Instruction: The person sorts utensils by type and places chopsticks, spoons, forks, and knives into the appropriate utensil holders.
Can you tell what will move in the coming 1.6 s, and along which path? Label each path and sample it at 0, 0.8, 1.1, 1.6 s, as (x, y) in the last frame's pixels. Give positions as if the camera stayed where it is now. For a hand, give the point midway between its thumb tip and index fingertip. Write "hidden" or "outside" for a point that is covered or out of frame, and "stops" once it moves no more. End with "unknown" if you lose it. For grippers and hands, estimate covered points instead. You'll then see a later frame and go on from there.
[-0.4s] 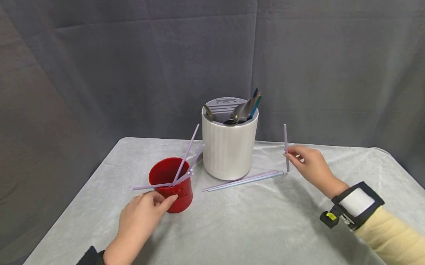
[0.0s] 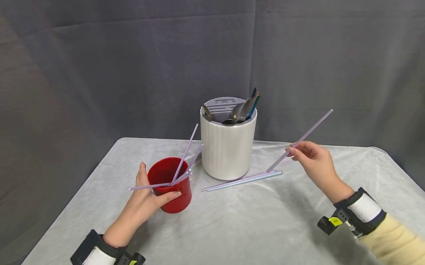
purple straw: (299, 141) (232, 146) (200, 159) hidden
right hand: (285, 150) (217, 153) (192, 166) unknown

